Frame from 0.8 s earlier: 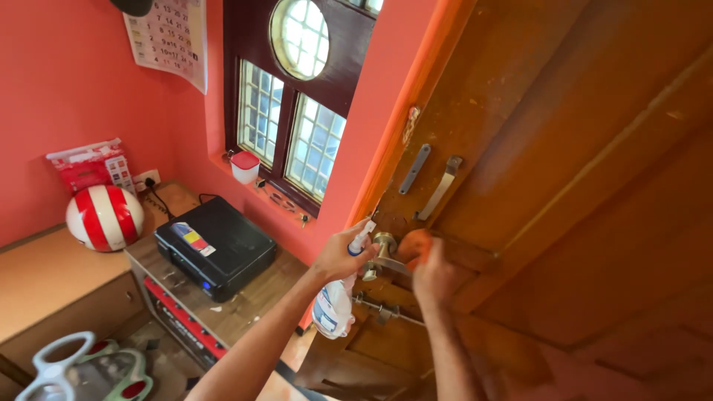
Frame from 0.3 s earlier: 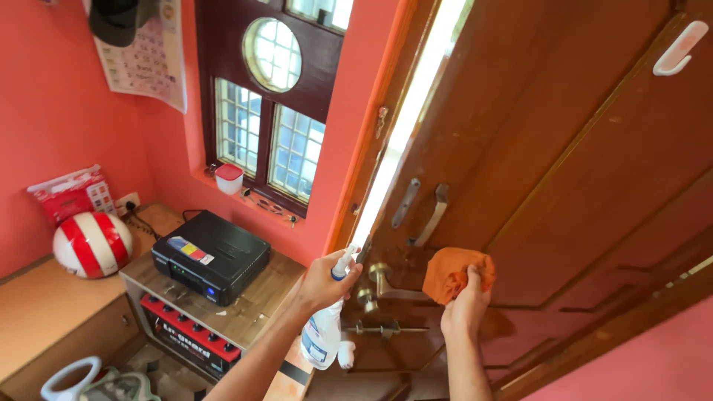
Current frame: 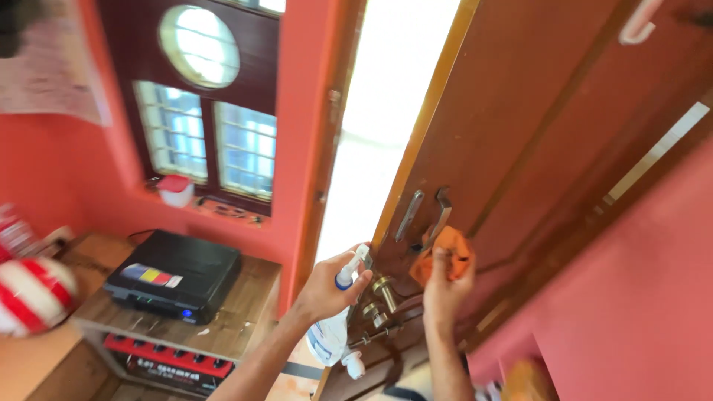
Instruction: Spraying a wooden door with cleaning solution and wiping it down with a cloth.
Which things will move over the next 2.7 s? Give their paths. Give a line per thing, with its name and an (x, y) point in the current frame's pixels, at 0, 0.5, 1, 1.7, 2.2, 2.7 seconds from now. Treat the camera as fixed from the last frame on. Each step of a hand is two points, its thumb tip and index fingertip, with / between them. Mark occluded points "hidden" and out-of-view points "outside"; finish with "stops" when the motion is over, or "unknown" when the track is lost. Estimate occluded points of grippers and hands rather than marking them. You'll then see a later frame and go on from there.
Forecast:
clear spray bottle: (332, 324) (366, 379) (383, 338) (394, 322) (426, 321) (425, 312)
orange cloth: (443, 254) (543, 285) (501, 270) (471, 285) (490, 271) (573, 208)
wooden panelled door: (518, 189) (550, 218) (496, 214) (452, 234) (447, 221) (455, 233)
left hand: (370, 273)/(362, 278) (421, 336)/(410, 339) (433, 311)/(423, 310) (428, 318)/(422, 317) (447, 317)/(454, 319) (455, 305)/(451, 308)
right hand: (444, 249)/(457, 238) (544, 282)/(573, 271) (508, 274)/(526, 243) (479, 292)/(491, 267) (500, 283)/(509, 252) (563, 215)/(555, 191)

